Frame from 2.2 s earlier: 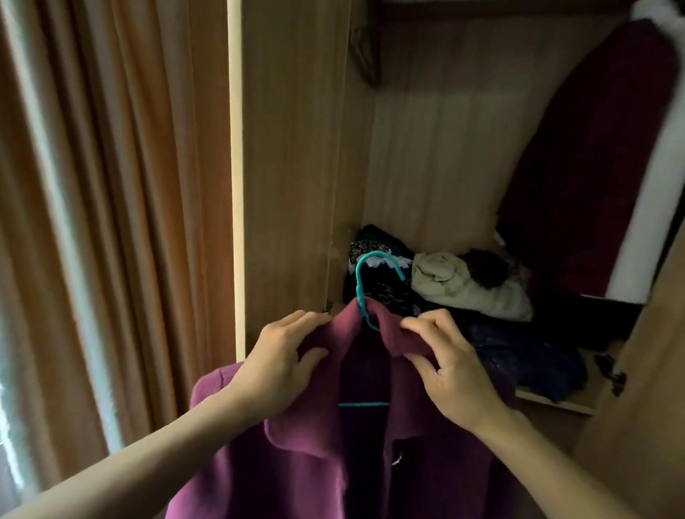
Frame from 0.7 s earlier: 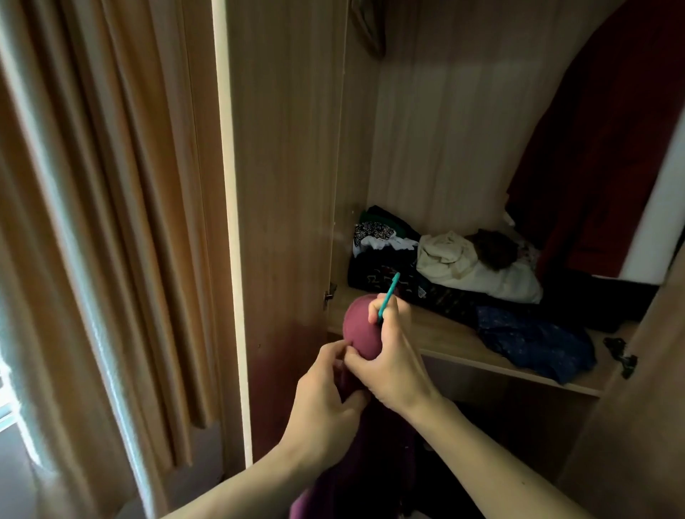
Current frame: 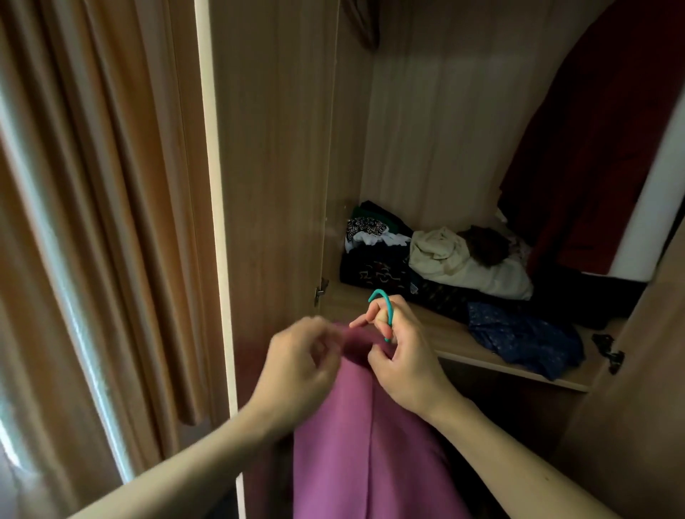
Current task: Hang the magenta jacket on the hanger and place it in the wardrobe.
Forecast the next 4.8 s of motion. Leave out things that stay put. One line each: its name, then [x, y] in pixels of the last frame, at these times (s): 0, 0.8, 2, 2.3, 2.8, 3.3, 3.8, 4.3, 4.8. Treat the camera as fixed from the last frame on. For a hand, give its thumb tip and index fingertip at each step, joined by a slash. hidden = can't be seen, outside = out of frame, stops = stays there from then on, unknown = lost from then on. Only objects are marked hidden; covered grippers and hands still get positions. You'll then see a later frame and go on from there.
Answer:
magenta jacket: [364, 444] [400, 440] [401, 399] [407, 388] [463, 292] [526, 218] [519, 178] [494, 119] [496, 95]
teal hanger: [385, 305] [421, 309] [436, 253] [446, 236] [535, 141] [595, 79] [571, 53] [523, 6] outside
left hand: [335, 346]/[346, 339] [346, 353]/[372, 340] [365, 298]/[368, 288] [371, 288]/[373, 274] [438, 195]/[443, 178] [501, 135]/[510, 115] [493, 102]/[500, 86] [466, 57]/[473, 39] [476, 24]/[483, 6]
right hand: [382, 343]/[382, 335] [400, 343]/[410, 331] [441, 311]/[461, 304] [458, 302]/[470, 277] [544, 221]/[558, 187] [600, 147]/[620, 117] [582, 107]/[598, 83] [541, 50]/[548, 32] [546, 14]/outside

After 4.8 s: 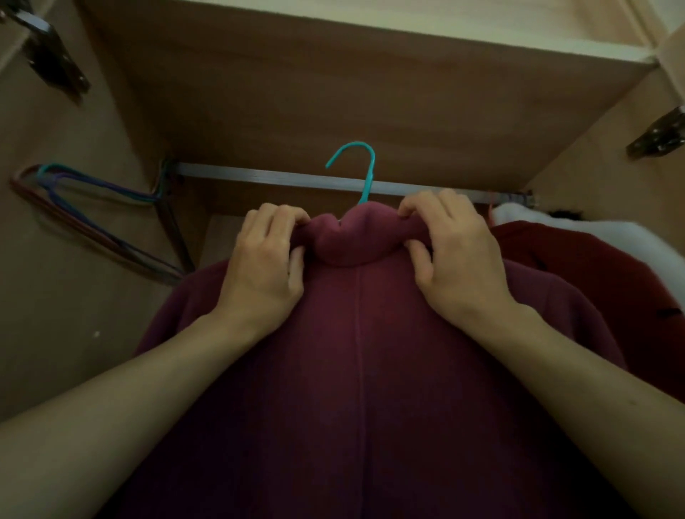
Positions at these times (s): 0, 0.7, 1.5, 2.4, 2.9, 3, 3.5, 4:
magenta jacket: [362, 380] [407, 315] [437, 314] [513, 328] [512, 351] [510, 436] stops
teal hanger: [367, 185] [403, 191] [418, 200] [473, 205] stops
left hand: [297, 249]/[304, 224] [359, 238]/[364, 222] [385, 235]/[391, 235] [484, 260]/[462, 232] [471, 264]/[444, 238] [462, 267]/[439, 237] [412, 341]/[393, 294] [421, 423]/[401, 364]
right hand: [412, 242]/[404, 215] [439, 230]/[429, 215] [450, 224]/[443, 215] [470, 263]/[468, 228] [487, 279]/[484, 234] [490, 281]/[489, 234] [468, 323]/[469, 273] [471, 405]/[471, 345]

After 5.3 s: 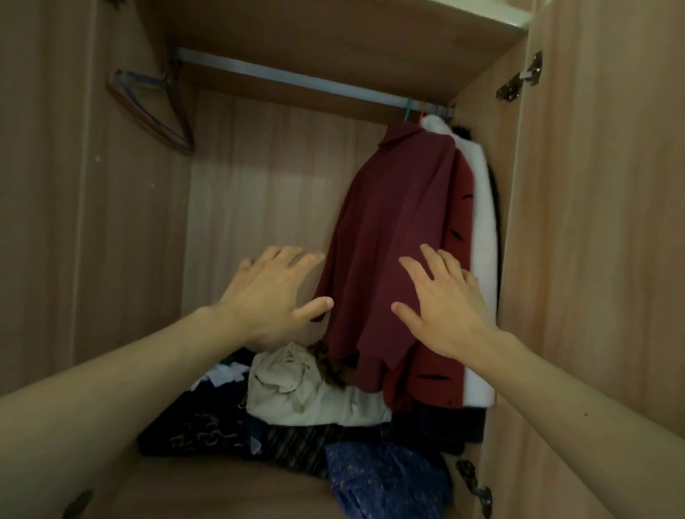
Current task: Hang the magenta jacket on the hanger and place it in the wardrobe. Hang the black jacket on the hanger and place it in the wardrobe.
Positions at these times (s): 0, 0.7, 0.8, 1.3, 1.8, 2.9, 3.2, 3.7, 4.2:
left hand: [331, 297]/[322, 249] [395, 502]/[374, 403] outside/[409, 422] unknown
right hand: [393, 301]/[404, 254] [568, 516]/[571, 405] outside/[654, 445] unknown

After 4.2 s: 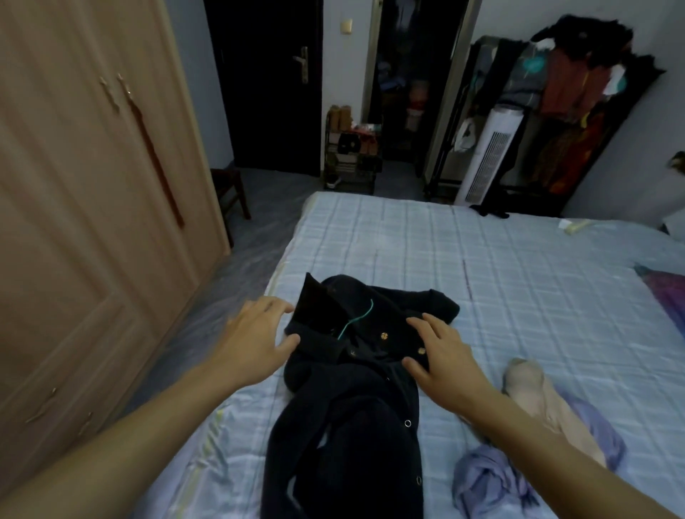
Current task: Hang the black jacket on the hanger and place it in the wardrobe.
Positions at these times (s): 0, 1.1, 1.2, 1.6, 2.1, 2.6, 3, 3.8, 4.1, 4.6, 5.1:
black jacket: [353, 396] [353, 396] [353, 396] [375, 382] [378, 381] [348, 371] [330, 348] [331, 359] [328, 360] [321, 346] [333, 326]
teal hanger: [351, 322] [351, 322] [351, 322] [339, 314] [332, 317] [329, 296] [317, 267] [287, 272] [281, 274] [274, 269] [307, 250]
left hand: [299, 332]/[293, 305] [331, 348]/[314, 329] [334, 352]/[314, 332] [344, 360]/[313, 332] [323, 351]/[320, 338] [293, 339]/[302, 319] [270, 312]/[284, 286] [254, 314]/[262, 297] [244, 323]/[256, 299] [239, 318]/[250, 298] [256, 304]/[266, 282]
right hand: [403, 356]/[409, 314] [355, 325]/[361, 305] [357, 326]/[361, 308] [337, 310]/[337, 293] [334, 318]/[328, 300] [361, 322]/[353, 317] [357, 290]/[374, 253] [348, 292]/[359, 281] [328, 303]/[337, 290] [361, 256]/[359, 260] [411, 242]/[399, 234]

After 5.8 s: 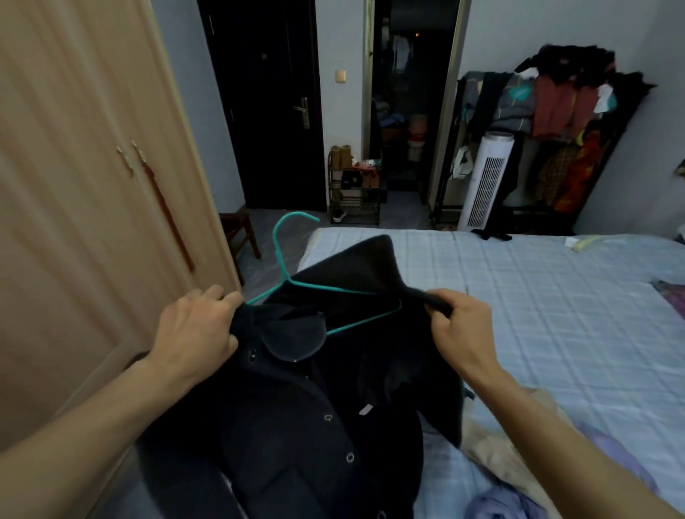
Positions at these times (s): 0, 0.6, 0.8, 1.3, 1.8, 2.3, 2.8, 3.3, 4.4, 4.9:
black jacket: [316, 401] [325, 417] [335, 420] [326, 480] [373, 474] [416, 494] outside outside outside outside
teal hanger: [291, 281] [364, 240] [386, 233] [385, 302] [397, 263] [448, 271] [400, 302] [419, 298] [364, 319] [367, 321]
left hand: [221, 344]/[230, 314] [245, 309]/[272, 270] [255, 298]/[282, 253] [252, 363]/[281, 320] [264, 336]/[195, 251] [223, 334]/[261, 270] [282, 377]/[275, 345] [334, 357]/[337, 324] [284, 371]/[281, 331] [286, 382]/[283, 347]
right hand: [434, 312]/[419, 306] [404, 341]/[394, 330] [442, 344]/[431, 330] [462, 360]/[451, 340] [513, 328]/[524, 305] [568, 353]/[583, 324] [537, 376]/[549, 345] [538, 397]/[562, 324] outside/[546, 327] [515, 431]/[511, 323]

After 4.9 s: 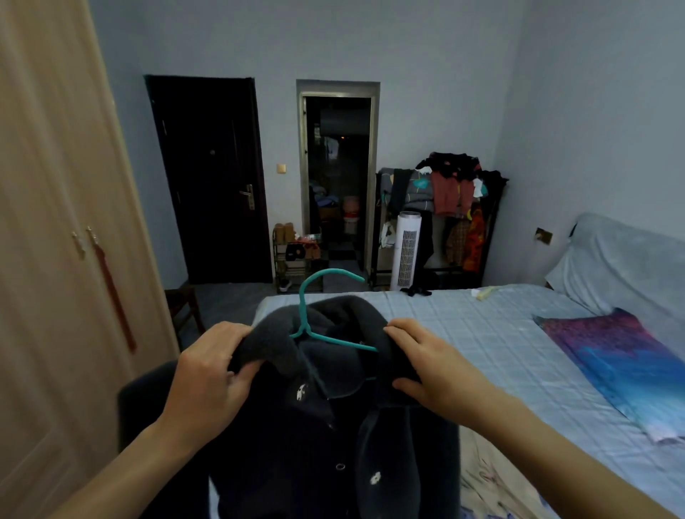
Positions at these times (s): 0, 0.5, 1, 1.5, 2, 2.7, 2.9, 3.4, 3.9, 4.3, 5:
black jacket: [316, 433] [302, 442] [295, 417] [315, 415] [318, 402] [355, 407] [364, 408] [365, 412] [360, 439] [356, 445] [305, 495]
teal hanger: [305, 326] [297, 339] [292, 308] [321, 300] [355, 287] [374, 314] [381, 312] [381, 309] [389, 324] [360, 305] [301, 274]
left hand: [264, 357]/[261, 341] [255, 367]/[251, 354] [262, 347]/[256, 325] [303, 371]/[289, 340] [296, 307]/[298, 285] [368, 365]/[398, 272] [378, 365]/[402, 276] [387, 368]/[384, 289] [404, 373]/[381, 302] [334, 346]/[345, 300] [252, 340]/[247, 304]
right hand: [389, 382]/[381, 323] [376, 376]/[373, 351] [355, 325]/[353, 298] [334, 326]/[326, 297] [350, 293]/[344, 266] [356, 305]/[347, 289] [357, 311]/[351, 284] [405, 311]/[422, 294] [405, 377]/[425, 368] [400, 355]/[409, 323] [352, 338]/[369, 291]

